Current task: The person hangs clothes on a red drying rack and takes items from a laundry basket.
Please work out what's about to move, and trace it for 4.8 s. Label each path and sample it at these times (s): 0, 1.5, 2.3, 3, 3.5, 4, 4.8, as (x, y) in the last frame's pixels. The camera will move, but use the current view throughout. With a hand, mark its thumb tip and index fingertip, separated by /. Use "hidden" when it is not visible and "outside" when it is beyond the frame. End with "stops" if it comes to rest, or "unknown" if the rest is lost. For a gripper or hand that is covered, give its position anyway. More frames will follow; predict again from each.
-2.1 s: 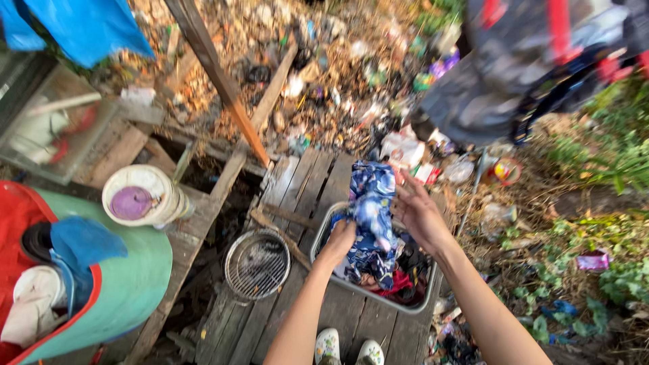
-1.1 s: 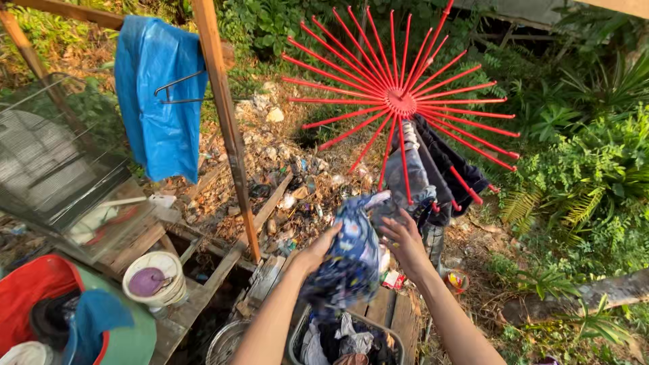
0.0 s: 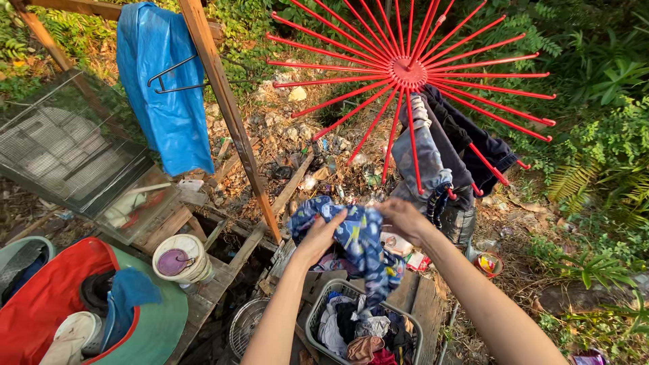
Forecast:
blue patterned shorts: (352, 238) (232, 115) (261, 116) (259, 112) (295, 98) (210, 90) (281, 106)
left hand: (344, 210)/(346, 218) (190, 68)/(206, 74) (233, 78)/(242, 85) (245, 69)/(241, 81) (261, 45)/(261, 55) (176, 50)/(187, 60) (239, 53)/(247, 63)
right hand: (379, 207)/(378, 211) (250, 45)/(256, 37) (248, 34)/(245, 33) (280, 52)/(277, 53) (346, 61)/(343, 60) (233, 28)/(229, 22) (350, 69)/(345, 72)

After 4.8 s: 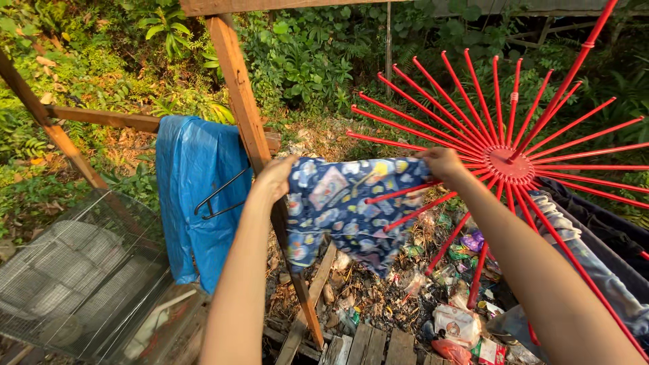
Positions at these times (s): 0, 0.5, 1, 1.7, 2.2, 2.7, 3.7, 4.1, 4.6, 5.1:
blue patterned shorts: (350, 208) (385, 206) (388, 210) (402, 214) (408, 197) stops
black garment: hidden hidden hidden hidden outside outside outside outside (404, 345) (431, 363)
left hand: (298, 154)/(306, 162) (350, 163)/(339, 169) (356, 169)/(349, 177) (361, 188)/(354, 182) (362, 202)/(342, 192) (407, 353)/(408, 349) outside outside outside outside
right hand: (423, 156)/(415, 158) (475, 159)/(479, 151) (434, 173)/(426, 163) (440, 176)/(431, 169) (476, 207)/(467, 194) (550, 357)/(549, 346) outside outside outside outside

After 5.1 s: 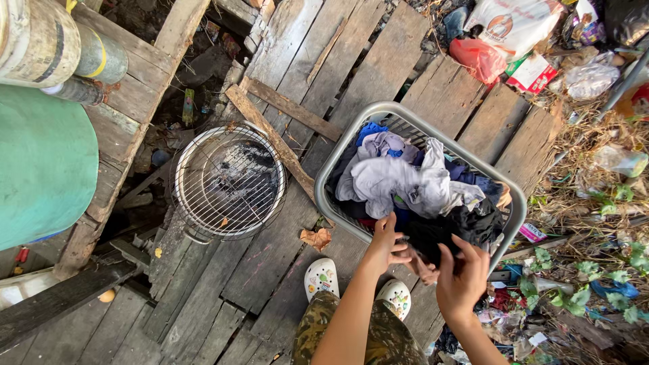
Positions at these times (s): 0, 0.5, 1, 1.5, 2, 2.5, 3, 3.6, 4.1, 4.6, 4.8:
black garment: (436, 235) (363, 184) (317, 179) hidden hidden hidden hidden hidden hidden hidden hidden
light grey garment with green tag: (390, 182) (390, 182) (373, 169) hidden hidden hidden hidden hidden hidden hidden hidden
left hand: (395, 215)/(390, 219) (353, 193)/(347, 172) (314, 182)/(316, 176) (366, 206)/(365, 184) (90, 262)/(139, 279) outside unknown
right hand: (443, 246)/(457, 238) (414, 206)/(416, 202) (386, 178)/(389, 173) (444, 241)/(452, 202) outside unknown

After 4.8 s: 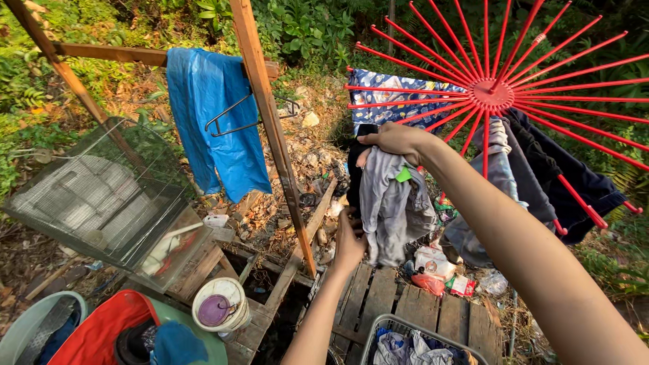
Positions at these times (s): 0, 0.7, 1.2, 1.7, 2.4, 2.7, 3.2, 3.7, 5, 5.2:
black garment: (357, 172) (356, 224) (354, 223) (351, 219) (321, 194) (327, 197) (329, 198) (329, 189) (318, 210) (306, 210)
light grey garment with green tag: (391, 203) (412, 201) (415, 204) (403, 200) (402, 229) (386, 222) (401, 249) (359, 270) (398, 254) (377, 266)
left hand: (371, 230)/(355, 210) (344, 214)/(336, 211) (341, 206)/(338, 205) (346, 200)/(343, 200) (304, 143)/(302, 154) (319, 146)/(308, 148) (318, 141)/(320, 148) (307, 125)/(327, 132) (275, 148)/(290, 154) (261, 152)/(280, 156)
right hand: (361, 140)/(370, 164) (409, 131)/(405, 145) (420, 131)/(413, 144) (401, 133)/(395, 146) (379, 217)/(377, 216) (405, 144)/(405, 137) (374, 202)/(365, 204) (355, 223)/(351, 225) (399, 204)/(385, 214) (368, 208)/(365, 221)

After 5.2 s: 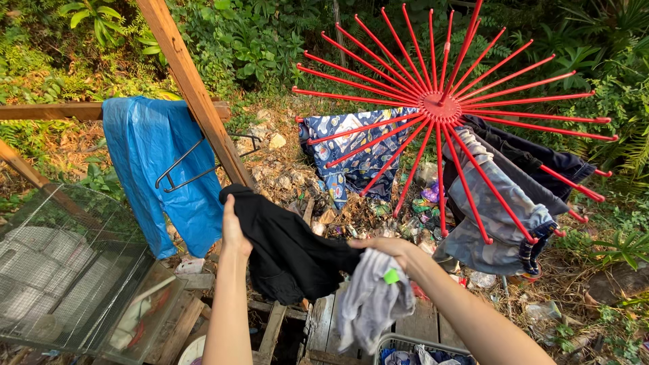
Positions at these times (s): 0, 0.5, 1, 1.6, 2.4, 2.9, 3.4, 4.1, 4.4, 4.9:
black garment: (289, 248) (264, 231) (276, 218) (275, 214) (302, 221) (369, 225) (428, 212) (432, 202) (429, 191) (617, 173)
light grey garment with green tag: (375, 294) (324, 211) (357, 209) (346, 195) (385, 228) (431, 200) (458, 196) (457, 194) (452, 190) (486, 199)
left hand: (230, 196)/(251, 195) (213, 203)/(238, 198) (227, 189)/(248, 187) (231, 188)/(254, 186) (240, 185)/(263, 187) (318, 207)/(340, 205) (433, 235)/(427, 223) (448, 224)/(439, 222) (435, 211)/(427, 226) (482, 190)/(463, 204)
right hand: (354, 234)/(354, 246) (283, 155)/(285, 150) (324, 153)/(327, 148) (325, 146)/(331, 139) (365, 169)/(369, 161) (426, 139)/(437, 136) (429, 142)/(447, 148) (428, 136)/(446, 139) (427, 138)/(458, 128) (456, 149)/(456, 144)

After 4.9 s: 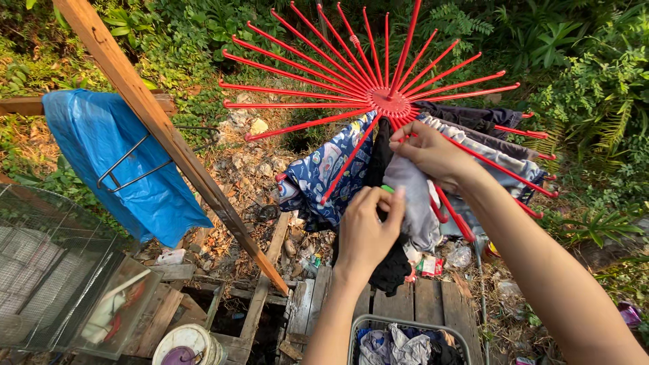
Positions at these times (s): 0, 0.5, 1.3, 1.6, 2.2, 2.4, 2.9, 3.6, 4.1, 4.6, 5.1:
light grey garment with green tag: (414, 201) (380, 250) (267, 234) (291, 232) (277, 222) (272, 220) (284, 229) (343, 235) (307, 251) (354, 256) (343, 241)
red round drying rack: (389, 101) (389, 101) (398, 105) (388, 115) stops
left hand: (401, 195)/(386, 208) (307, 188)/(325, 196) (215, 148)/(205, 145) (249, 149)/(245, 141) (254, 141)/(254, 132) (234, 122)/(223, 106) (214, 151)/(213, 145) (335, 212)/(326, 210) (277, 208)/(284, 205) (298, 226)/(295, 225) (267, 257)/(279, 258)
right hand: (390, 146)/(393, 141) (361, 194)/(346, 172) (454, 157)/(471, 169) (401, 167)/(376, 144) (354, 223)/(355, 201) (352, 237)/(353, 213) (340, 206)/(346, 213) (344, 214)/(335, 175) (357, 210)/(373, 208) (366, 182)/(363, 188) (376, 172)/(367, 175)

